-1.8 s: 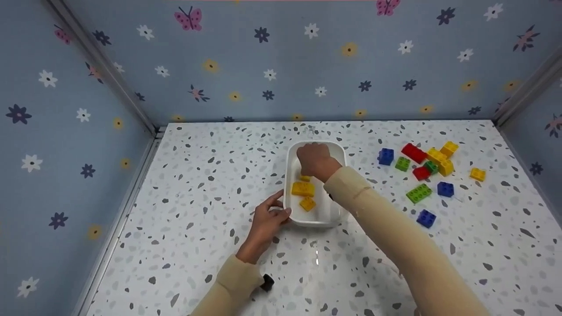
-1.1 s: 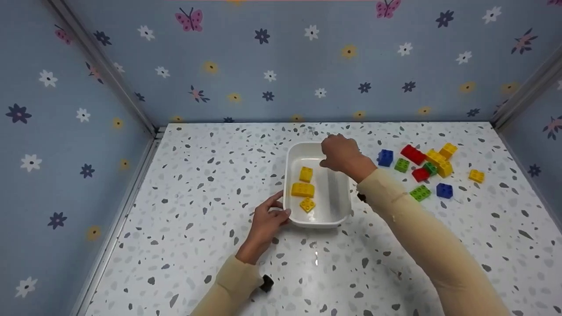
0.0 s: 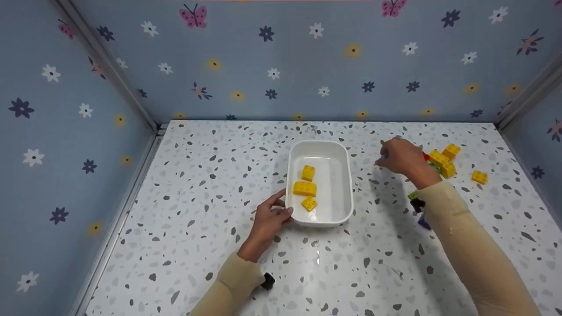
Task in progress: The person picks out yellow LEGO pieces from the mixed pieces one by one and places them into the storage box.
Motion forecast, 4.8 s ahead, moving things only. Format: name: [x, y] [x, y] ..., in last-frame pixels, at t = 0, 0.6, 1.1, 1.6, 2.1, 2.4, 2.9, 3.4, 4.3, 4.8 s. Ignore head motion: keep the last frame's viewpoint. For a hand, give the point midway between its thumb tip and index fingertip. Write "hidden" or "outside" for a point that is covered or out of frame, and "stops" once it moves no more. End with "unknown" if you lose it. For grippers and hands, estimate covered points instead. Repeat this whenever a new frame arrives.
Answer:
square yellow LEGO brick: [449, 169] [449, 169] [449, 169] [449, 169] [449, 169] [449, 169] [448, 168] [447, 166] [434, 152] [402, 146]
right hand: [372, 157] [396, 162] [419, 161] [441, 159] [446, 166] [445, 168] [445, 165] [447, 168] [430, 150] [396, 145]

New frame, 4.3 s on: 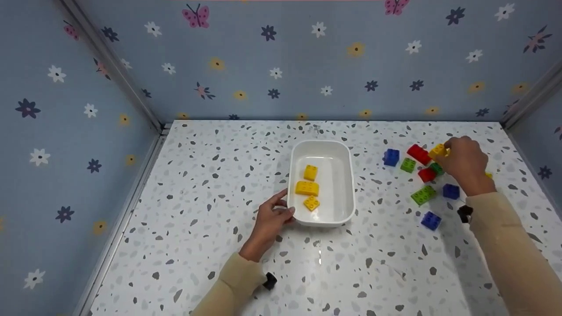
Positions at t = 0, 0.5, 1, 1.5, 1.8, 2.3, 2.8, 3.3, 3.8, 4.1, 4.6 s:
square yellow LEGO brick: [437, 152] [405, 146] [377, 146] [354, 149] [339, 151] [324, 155] [322, 157] [319, 161] [322, 167] [324, 170] [327, 175]
right hand: [434, 150] [399, 145] [372, 144] [350, 147] [335, 148] [320, 151] [319, 151] [318, 153] [319, 157] [321, 160] [321, 161]

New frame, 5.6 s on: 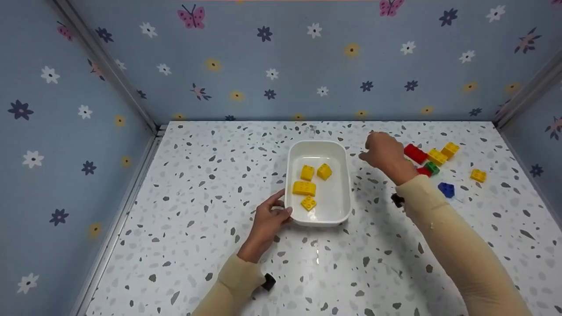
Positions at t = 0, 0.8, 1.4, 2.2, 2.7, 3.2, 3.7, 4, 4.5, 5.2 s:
long yellow LEGO brick: [437, 157] [437, 157] [437, 157] [437, 157] [437, 157] [439, 156] [438, 156] [438, 156] [439, 156] [423, 145]
right hand: [358, 149] [399, 153] [423, 154] [437, 155] [437, 157] [438, 157] [436, 157] [436, 157] [438, 157] [421, 146]

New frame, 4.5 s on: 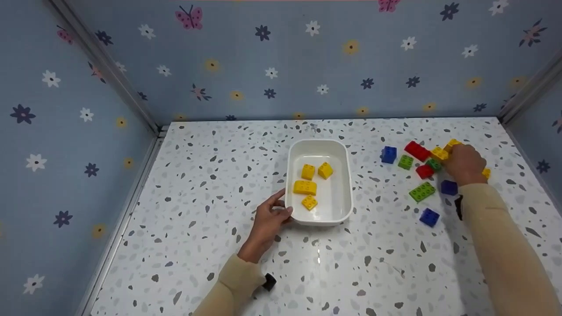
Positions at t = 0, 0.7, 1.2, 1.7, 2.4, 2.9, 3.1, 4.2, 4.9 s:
long yellow LEGO brick: [441, 154] [423, 142] [399, 143] [376, 148] [352, 156] [333, 170] [331, 176] [323, 185] [322, 188]
right hand: [441, 154] [423, 143] [398, 142] [376, 146] [352, 156] [334, 170] [331, 173] [325, 177] [323, 179]

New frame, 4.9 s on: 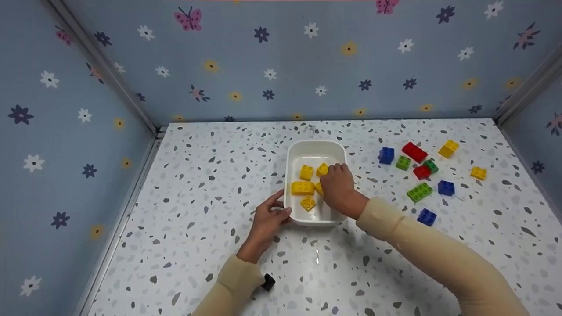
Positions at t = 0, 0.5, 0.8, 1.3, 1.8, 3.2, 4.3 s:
right hand: [322, 180] [332, 167] [353, 155] [401, 146] [438, 142] [448, 147] [445, 143]

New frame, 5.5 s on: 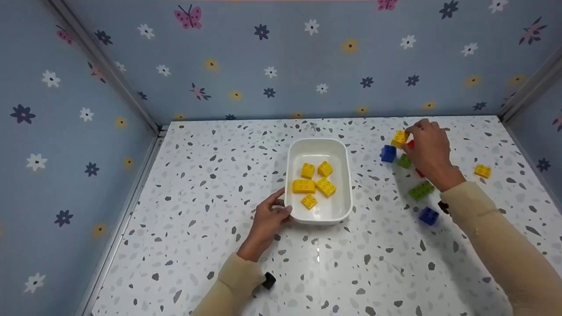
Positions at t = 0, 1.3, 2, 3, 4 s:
tall yellow LEGO brick: [400, 139] [354, 157] [334, 177] [324, 195] [323, 202]
right hand: [398, 136] [351, 155] [331, 177] [318, 194] [322, 192]

